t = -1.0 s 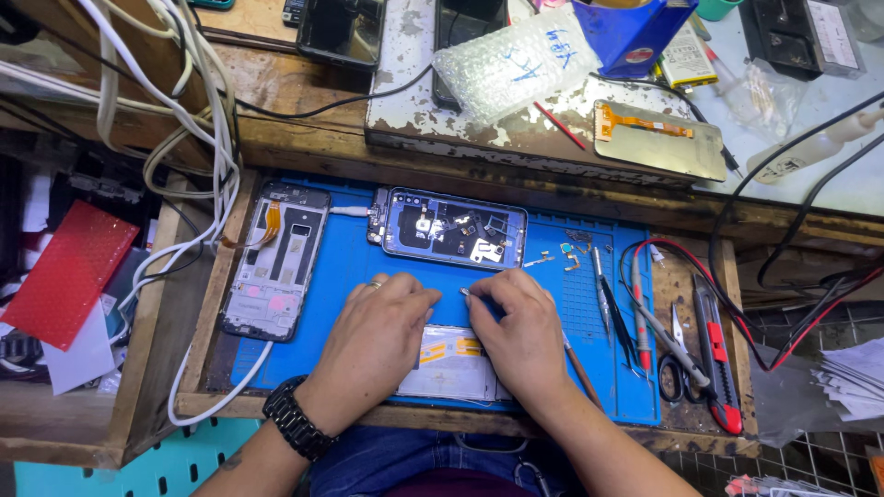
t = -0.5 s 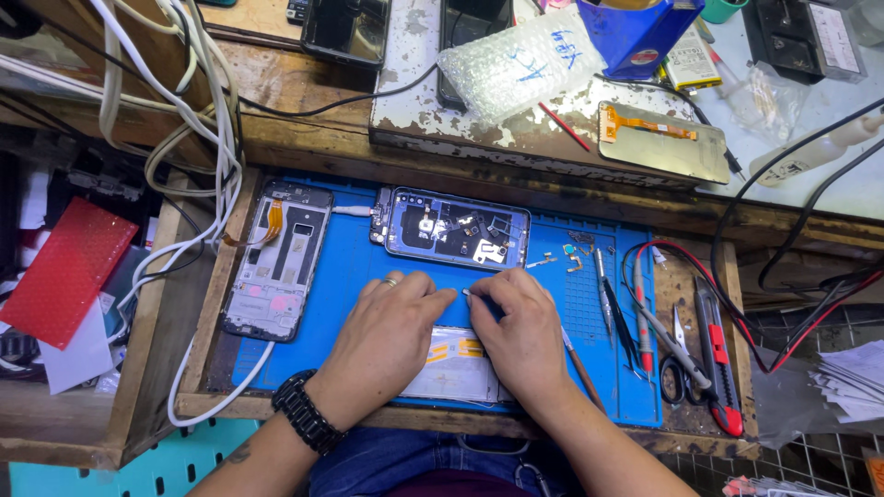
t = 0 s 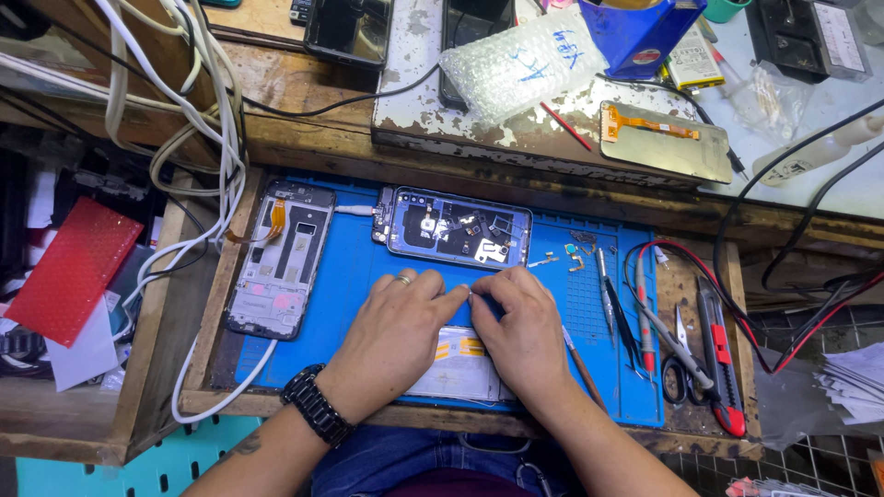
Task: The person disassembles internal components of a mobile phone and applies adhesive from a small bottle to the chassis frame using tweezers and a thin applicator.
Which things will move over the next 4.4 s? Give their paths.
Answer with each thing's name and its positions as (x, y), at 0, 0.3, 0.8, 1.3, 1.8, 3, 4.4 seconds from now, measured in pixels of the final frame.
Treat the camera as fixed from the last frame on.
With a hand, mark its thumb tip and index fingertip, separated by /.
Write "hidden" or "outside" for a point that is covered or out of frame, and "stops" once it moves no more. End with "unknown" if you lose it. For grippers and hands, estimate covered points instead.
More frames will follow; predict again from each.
left hand: (434, 317)/(462, 292) (434, 320)/(464, 293) (436, 321)/(463, 290) (436, 322)/(462, 288) (437, 318)/(462, 295) (450, 302)/(456, 292) (466, 308)/(466, 296)
right hand: (472, 297)/(477, 291) (488, 309)/(488, 294) (487, 326)/(477, 297) (483, 323)/(473, 293) (490, 316)/(478, 296) (485, 300)/(486, 296) (485, 307)/(483, 294)

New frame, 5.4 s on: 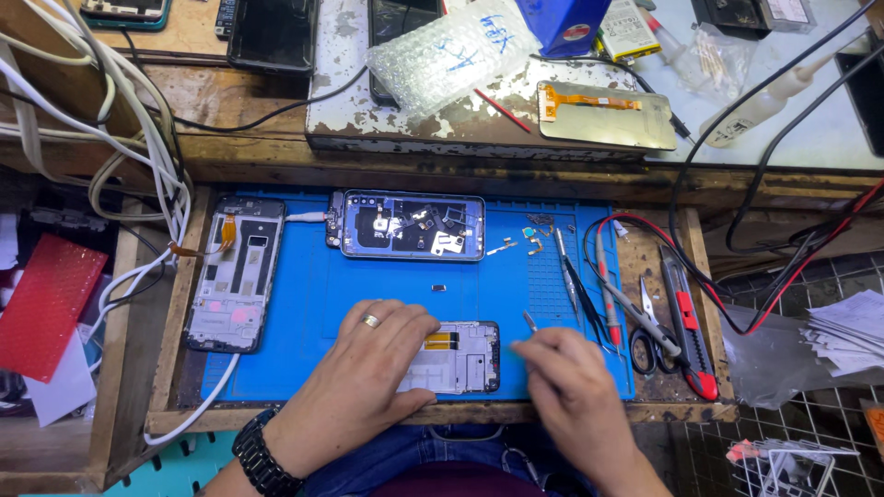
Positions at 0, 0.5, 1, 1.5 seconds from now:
silver phone chassis frame with orange tape: (434, 356) (439, 353) (445, 340) (435, 345)
thin metal tool with teal handle: (533, 327) (541, 323) (531, 327) (479, 315)
left hand: (428, 397)/(435, 325) (436, 393)/(440, 319) (397, 376)/(397, 306) (391, 389)/(384, 304)
right hand: (531, 369)/(519, 344) (547, 341)/(551, 313) (530, 342)/(532, 320) (470, 329)/(475, 303)

